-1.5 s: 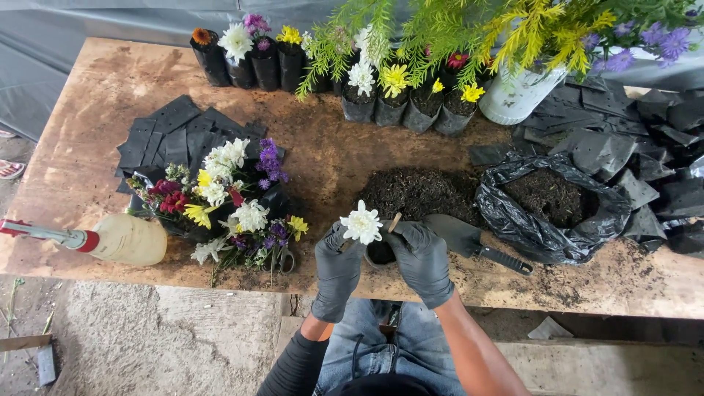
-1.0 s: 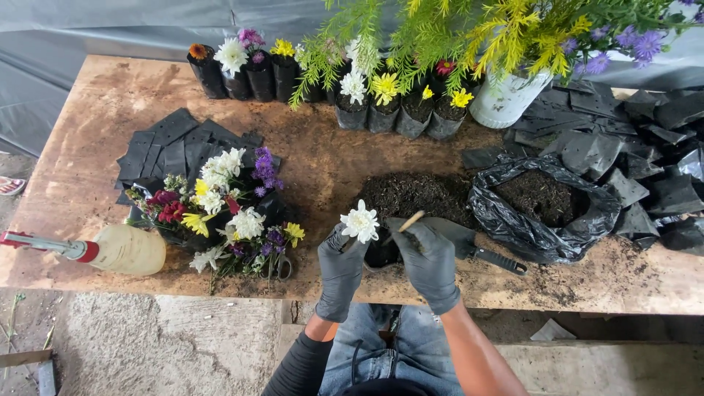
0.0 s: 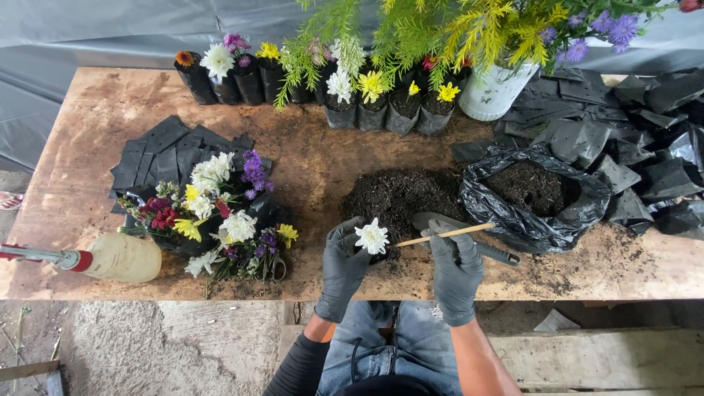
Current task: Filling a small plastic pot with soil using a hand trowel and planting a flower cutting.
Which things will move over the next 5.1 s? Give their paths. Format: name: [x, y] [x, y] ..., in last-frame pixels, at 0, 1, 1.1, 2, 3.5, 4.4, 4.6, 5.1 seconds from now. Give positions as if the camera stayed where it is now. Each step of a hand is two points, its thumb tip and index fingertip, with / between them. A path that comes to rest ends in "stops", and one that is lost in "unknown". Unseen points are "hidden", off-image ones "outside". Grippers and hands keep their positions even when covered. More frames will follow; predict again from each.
thin wooden stick: [444, 235] [438, 227] [443, 226] [446, 237] [430, 235] [425, 250] [418, 262] [420, 253]
left hand: [379, 238]/[368, 223] [361, 241]/[359, 230] [365, 243]/[362, 231] [369, 243]/[368, 224] [367, 242]/[364, 232] [360, 241]/[357, 228] stops
right hand: [430, 240]/[439, 224] [431, 230]/[434, 219] [438, 227]/[440, 216] [431, 239]/[443, 224] [415, 237]/[428, 223] [410, 251]/[422, 236] [405, 260]/[419, 250] [406, 254]/[427, 248]

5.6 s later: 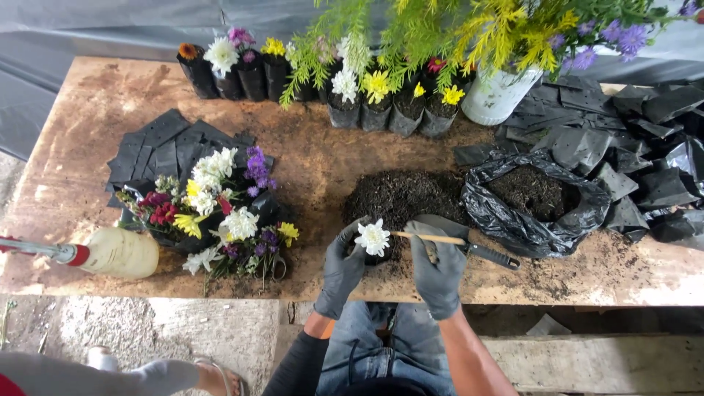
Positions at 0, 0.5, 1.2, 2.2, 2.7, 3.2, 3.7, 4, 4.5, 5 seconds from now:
thin wooden stick: [428, 238] [427, 250] [400, 273] [422, 261] [434, 238] [434, 226] [427, 224] [431, 228] [437, 239] [424, 249]
left hand: [365, 234]/[366, 219] [353, 232]/[367, 215] [346, 239]/[365, 221] [352, 241]/[360, 219] [376, 273]/[342, 237] [364, 261]/[352, 213] [387, 257]/[365, 222] [390, 251]/[369, 223] [387, 254]/[364, 221] [383, 260]/[346, 210]
right hand: [406, 236]/[413, 223] [407, 249]/[415, 237] [384, 264]/[386, 261] [405, 259]/[404, 248] [423, 236]/[418, 228] [419, 224]/[423, 213] [408, 223]/[409, 212] [408, 227]/[414, 214] [417, 238]/[428, 223] [404, 248]/[414, 233]

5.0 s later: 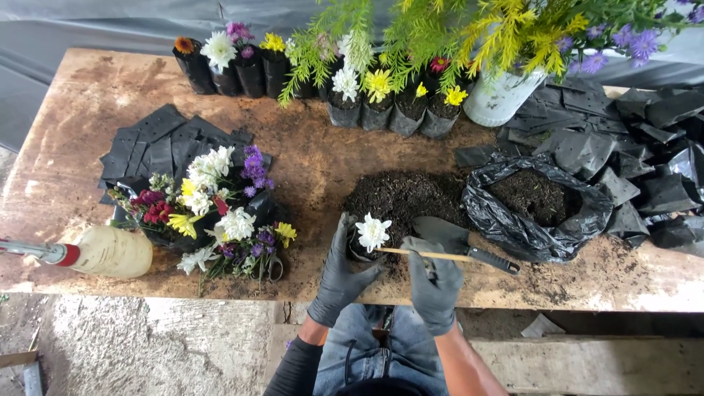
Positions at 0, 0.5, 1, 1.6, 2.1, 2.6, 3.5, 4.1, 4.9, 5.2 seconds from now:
thin wooden stick: [425, 254] [410, 260] [408, 264] [427, 254] [419, 255] [412, 263] [425, 251] [426, 251] [387, 299] [392, 296]
left hand: [382, 264]/[345, 213] [379, 262]/[347, 220] [376, 262]/[345, 223] [380, 261]/[345, 220] [378, 261]/[346, 219] [377, 261]/[346, 220] [375, 260]/[349, 214] [388, 270]/[356, 221] [384, 265]/[364, 229] [389, 273]/[362, 230]
right hand: [404, 253]/[414, 238] [390, 258]/[391, 249] [393, 263]/[392, 254] [412, 249]/[411, 238] [403, 252]/[404, 242] [403, 259]/[413, 250] [403, 251]/[408, 242] [405, 251]/[409, 240] [369, 283]/[372, 281] [375, 287]/[376, 278]

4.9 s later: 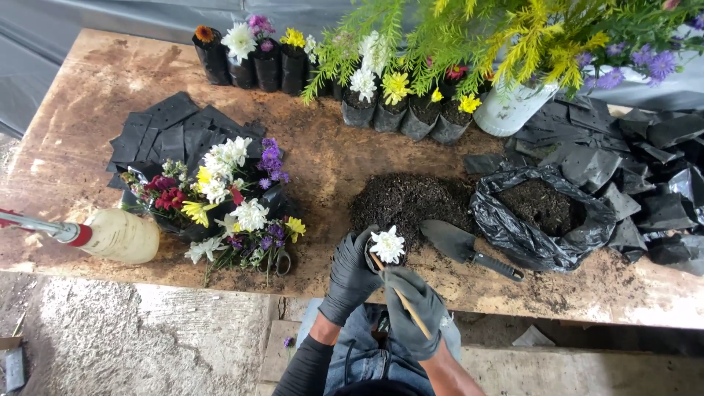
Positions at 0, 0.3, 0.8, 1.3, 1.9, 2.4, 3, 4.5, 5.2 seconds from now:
thin wooden stick: [401, 297] [406, 294] [445, 275] [429, 207] [439, 220] [448, 242] [447, 263] [443, 267] [447, 252]
left hand: [394, 265]/[376, 228] [399, 273]/[374, 229] [395, 273]/[370, 230] [394, 273]/[369, 224] [398, 275]/[371, 225] [394, 273]/[371, 225] [392, 274]/[371, 228] [393, 274]/[370, 229] [391, 283]/[367, 223]
right hand: [384, 281]/[388, 278] [389, 285]/[391, 276] [436, 268]/[438, 262] [409, 216]/[401, 207] [421, 222]/[417, 212] [419, 239]/[422, 229] [430, 259]/[453, 257] [424, 260]/[426, 248] [424, 247]/[432, 239]

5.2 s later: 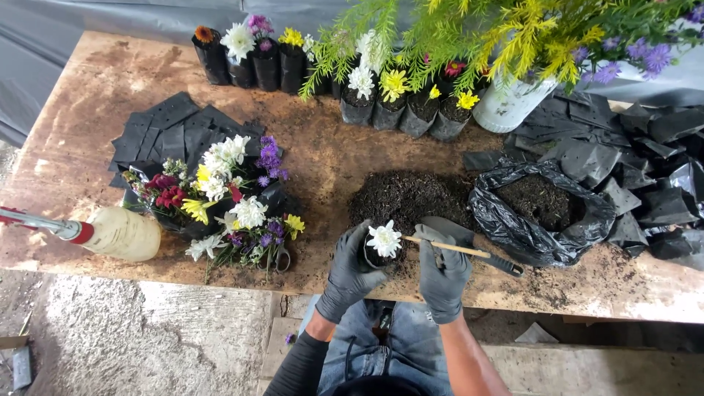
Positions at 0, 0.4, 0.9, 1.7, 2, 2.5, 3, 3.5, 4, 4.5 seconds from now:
thin wooden stick: [445, 246] [444, 241] [450, 246] [428, 282] [415, 285] [443, 271] [442, 261] [456, 254] [519, 234] [577, 217]
left hand: [390, 277]/[366, 218] [373, 240]/[377, 219] [375, 235]/[377, 221] [365, 244]/[374, 221] [363, 244]/[374, 221] [365, 245]/[373, 221] [366, 244]/[374, 222] [363, 244]/[374, 219] [363, 244]/[375, 218] [370, 243]/[377, 216]
right hand: [423, 242]/[430, 234] [413, 234]/[414, 224] [421, 236]/[429, 226] [407, 268]/[407, 260] [395, 273]/[396, 266] [429, 266]/[428, 258] [426, 257]/[429, 248] [423, 243]/[428, 234] [521, 225]/[512, 220] [564, 207]/[570, 202]

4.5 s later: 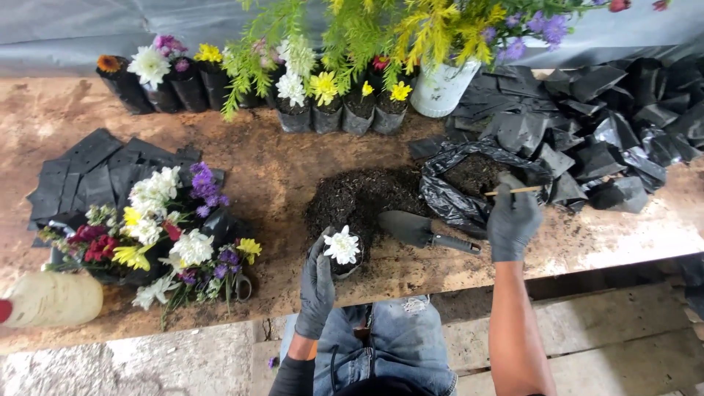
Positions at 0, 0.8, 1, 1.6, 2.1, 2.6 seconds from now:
left hand: [321, 257]/[325, 228] [315, 261]/[324, 233] [316, 259]/[319, 232] [320, 284]/[308, 245] [348, 281]/[312, 241] [352, 274]/[316, 239]
right hand: [501, 183]/[504, 178] [490, 198]/[506, 184] [510, 221]/[522, 218] [359, 272]/[353, 230] [347, 271]/[343, 232] [345, 269]/[344, 234]

